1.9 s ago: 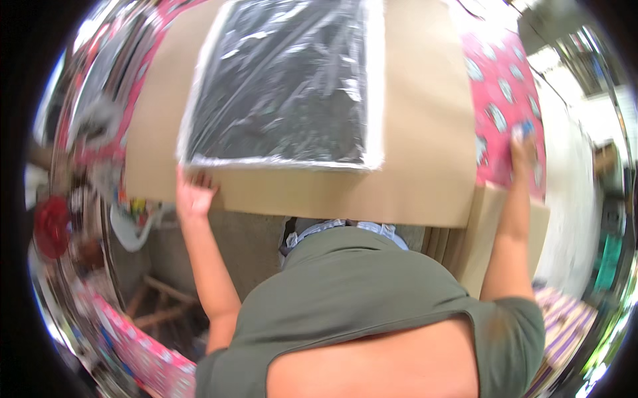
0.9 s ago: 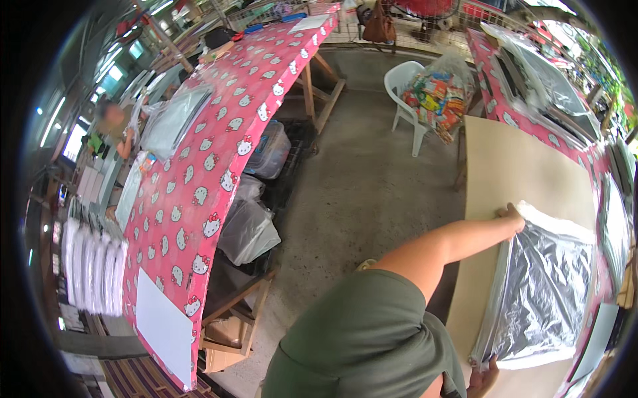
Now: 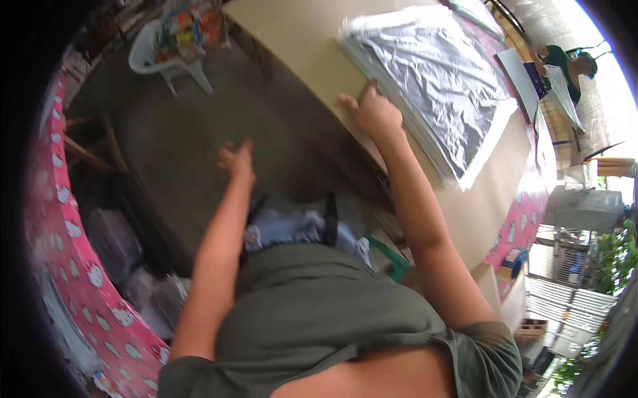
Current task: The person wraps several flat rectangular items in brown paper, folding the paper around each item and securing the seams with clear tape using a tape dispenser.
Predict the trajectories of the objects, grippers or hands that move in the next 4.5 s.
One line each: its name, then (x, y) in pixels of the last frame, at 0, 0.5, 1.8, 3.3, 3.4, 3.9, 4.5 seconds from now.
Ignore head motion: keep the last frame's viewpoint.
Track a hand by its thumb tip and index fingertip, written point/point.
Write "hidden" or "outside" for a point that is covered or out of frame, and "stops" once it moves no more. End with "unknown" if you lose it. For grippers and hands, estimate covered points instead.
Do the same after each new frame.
brown wrapping paper sheet: (349, 85) (349, 85) (390, 124) (415, 105) (412, 108) (403, 120) (416, 114)
left hand: (249, 140)/(230, 144) (289, 67)/(279, 73) (318, 52)/(286, 45) (420, 170)/(427, 176) (419, 167)/(425, 171) (421, 24)/(416, 29) (423, 79)/(423, 59)
right hand: (343, 98)/(380, 79) (489, 248)/(493, 258) (508, 256)/(510, 254) (431, 83)/(436, 93) (421, 84)/(427, 93) (500, 130)/(484, 129) (480, 94)/(486, 96)

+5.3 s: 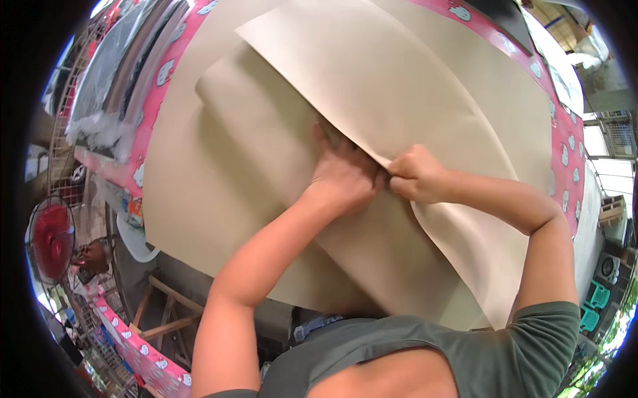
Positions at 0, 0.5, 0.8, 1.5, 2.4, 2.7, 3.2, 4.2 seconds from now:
brown wrapping paper sheet: (384, 144) (354, 139) (356, 130) (369, 177) (390, 176) (387, 174) (389, 186) (378, 173)
blue tape dispenser: (561, 256) (561, 256) (561, 256) (561, 256) (561, 256) (560, 244) (327, 144) (497, 334)
left hand: (378, 168)/(380, 137) (308, 197)/(277, 190) (317, 191)/(274, 186) (385, 159)/(371, 122) (287, 78)/(265, 78) (308, 78)/(267, 53) (304, 71)/(304, 67) (306, 74)/(304, 70)
right hand: (393, 180)/(405, 181) (406, 156)/(417, 161) (414, 154)/(420, 156) (403, 175)/(419, 178) (540, 235)/(562, 231) (564, 231)/(571, 225) (348, 145)/(336, 92) (477, 328)/(479, 318)

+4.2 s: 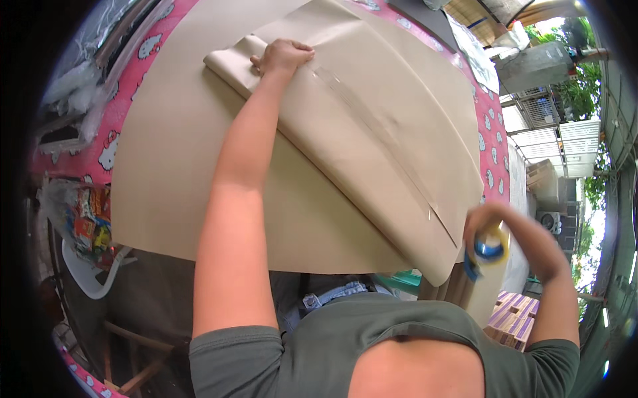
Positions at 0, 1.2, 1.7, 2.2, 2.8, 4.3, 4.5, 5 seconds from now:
brown wrapping paper sheet: (367, 134) (389, 153) (377, 133) (388, 129) (355, 120) (401, 162) (382, 153) (387, 160)
blue tape dispenser: (485, 250) (486, 156) stops
left hand: (314, 54)/(308, 52) (349, 202)/(328, 194) (282, 104)/(280, 117) (281, 162)/(274, 175) (294, 42)/(274, 38) (308, 201)/(323, 181) (302, 190)/(303, 145) (323, 219)/(300, 206)
right hand: (470, 244)/(466, 242) (444, 116)/(440, 118) (433, 150)/(426, 157) (443, 187)/(441, 190) (416, 71)/(415, 78) (360, 238)/(361, 234) (437, 246)/(445, 241) (408, 214)/(428, 197)

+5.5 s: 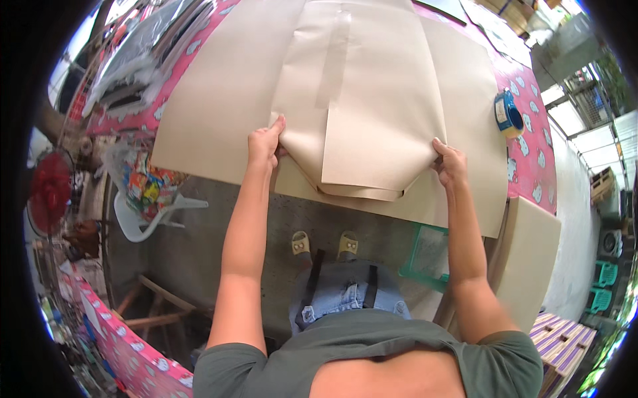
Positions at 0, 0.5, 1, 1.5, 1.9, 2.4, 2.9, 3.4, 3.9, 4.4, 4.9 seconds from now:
brown wrapping paper sheet: (361, 95) (336, 108) (314, 77) (367, 56) (375, 76) (299, 95) (248, 91) (275, 69) (362, 77) (380, 94) (355, 78)
blue tape dispenser: (508, 114) (508, 114) (508, 114) (508, 114) (508, 114) (508, 114) (508, 114) (508, 114) (503, 108) (346, 63) (405, 99)
left hand: (277, 111)/(281, 127) (286, 85)/(287, 81) (302, 136)/(304, 99) (344, 140)/(353, 99) (344, 140)/(354, 100) (318, 102)/(325, 101) (312, 118)/(298, 110) (319, 116)/(277, 103) (302, 119)/(250, 112) (307, 111)/(256, 108) (298, 114)/(249, 107)
right hand: (438, 133)/(432, 145) (405, 123)/(407, 99) (335, 140)/(343, 97) (419, 151)/(427, 115) (431, 152)/(452, 128) (409, 134)/(412, 130) (403, 118)/(420, 112) (319, 97)/(341, 75) (492, 117)/(516, 103) (360, 65)/(337, 40) (415, 96)/(387, 77)

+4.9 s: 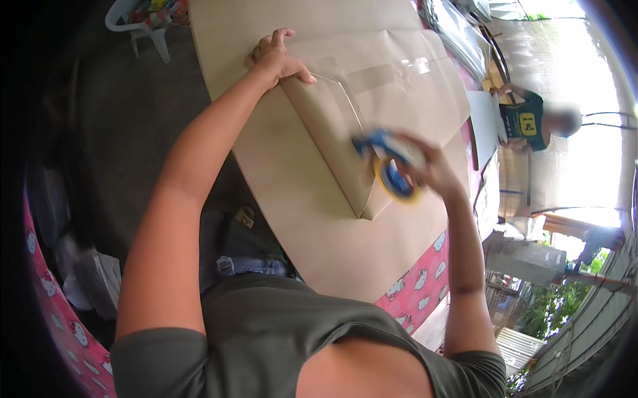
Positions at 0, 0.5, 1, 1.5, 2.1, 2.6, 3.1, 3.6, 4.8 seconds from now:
brown wrapping paper sheet: (377, 107) (396, 78) outside hidden hidden hidden hidden hidden hidden
blue tape dispenser: (389, 162) (416, 206) (426, 277) hidden hidden hidden hidden hidden hidden
left hand: (306, 79)/(287, 32) (350, 120)/(350, 86) unknown
right hand: (398, 169)/(396, 135) (402, 166)/(404, 154) (405, 184)/(417, 174) (445, 90)/(464, 80) unknown

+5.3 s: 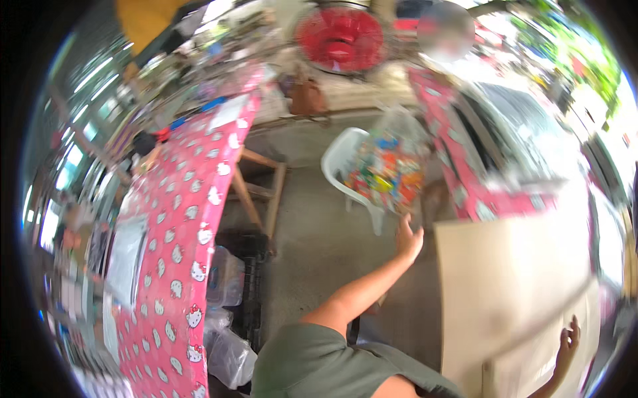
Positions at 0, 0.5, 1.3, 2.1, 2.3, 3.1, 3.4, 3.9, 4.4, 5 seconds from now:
brown wrapping paper sheet: (543, 353) (546, 369) (524, 342) (538, 361) (534, 354) (549, 345) (544, 353) (542, 356) (542, 356) (542, 345)
left hand: (418, 229)/(404, 217) (518, 336)/(513, 322) (487, 318)/(472, 296) (512, 343)/(524, 333) (532, 325)/(546, 305) (493, 323)/(522, 324) (495, 324)/(526, 301) (490, 339)/(482, 338) (466, 389)/(458, 394) (509, 350)/(531, 332)
right hand: (563, 333)/(572, 320) outside (563, 340)/(561, 344) outside outside (497, 385)/(499, 386) outside outside outside (513, 377)/(538, 362)

